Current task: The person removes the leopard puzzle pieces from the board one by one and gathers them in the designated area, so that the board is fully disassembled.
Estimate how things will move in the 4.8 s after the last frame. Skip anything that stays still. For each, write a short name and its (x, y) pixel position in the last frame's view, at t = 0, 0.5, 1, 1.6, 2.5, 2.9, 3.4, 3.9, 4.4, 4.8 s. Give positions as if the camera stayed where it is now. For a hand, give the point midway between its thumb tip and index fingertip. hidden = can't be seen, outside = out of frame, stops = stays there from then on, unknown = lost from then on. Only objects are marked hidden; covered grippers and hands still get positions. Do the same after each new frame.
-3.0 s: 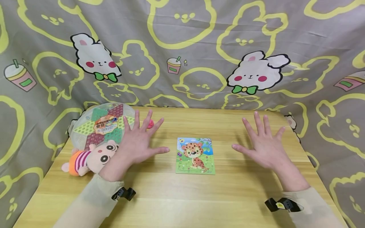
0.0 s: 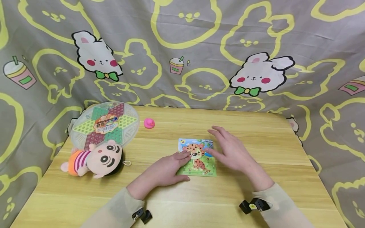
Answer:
right hand: (207, 140) (203, 141) (194, 144) (185, 146) stops

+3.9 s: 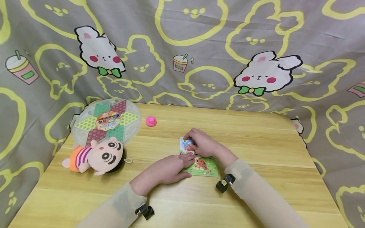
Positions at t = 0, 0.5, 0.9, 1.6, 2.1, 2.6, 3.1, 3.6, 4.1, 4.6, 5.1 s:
blue corner puzzle piece with leopard ear: (188, 144) (188, 144) (188, 144) (189, 142) (194, 142) (209, 138) (223, 136) stops
right hand: (186, 145) (186, 144) (186, 145) (188, 144) (194, 143) (210, 140) (224, 139) (227, 140) (226, 140) (225, 140) (213, 141)

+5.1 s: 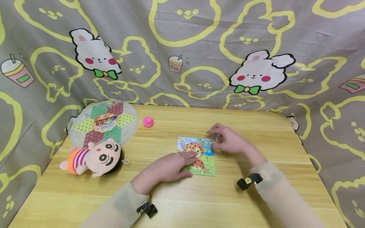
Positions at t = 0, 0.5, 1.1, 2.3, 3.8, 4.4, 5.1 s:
right hand: (210, 140) (195, 145) (193, 146) (193, 145) (193, 145) (192, 146) (197, 143)

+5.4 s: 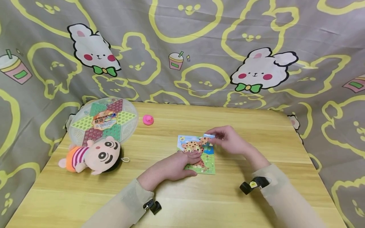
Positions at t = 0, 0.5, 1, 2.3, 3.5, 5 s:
puzzle piece with spotted leopard forehead: (208, 139) (224, 137) (237, 136) (236, 137) (239, 136) (239, 136)
right hand: (207, 139) (224, 137) (239, 136) (239, 134) (205, 146) (204, 147)

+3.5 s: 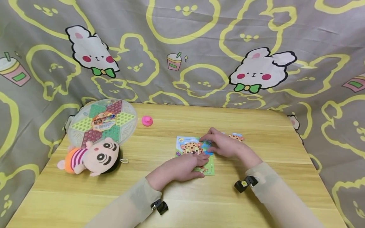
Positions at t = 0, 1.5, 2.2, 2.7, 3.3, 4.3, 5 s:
blue-green corner puzzle piece with sky and leaves: (205, 145) (205, 145) (205, 145) (205, 144) (209, 142) (241, 137) (252, 139)
right hand: (204, 147) (203, 148) (202, 146) (203, 144) (210, 142) (242, 136) (254, 139)

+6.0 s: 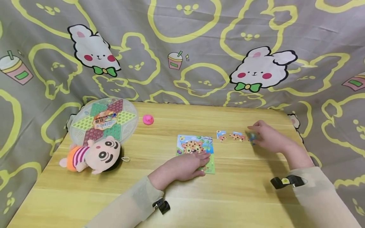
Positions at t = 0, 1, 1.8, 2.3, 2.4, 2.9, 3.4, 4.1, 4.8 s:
left hand: (209, 168) (192, 171) (191, 169) (191, 173) stops
right hand: (251, 135) (207, 142) (188, 152) (188, 150) (188, 150) (188, 151) (189, 151) (188, 152) (195, 149)

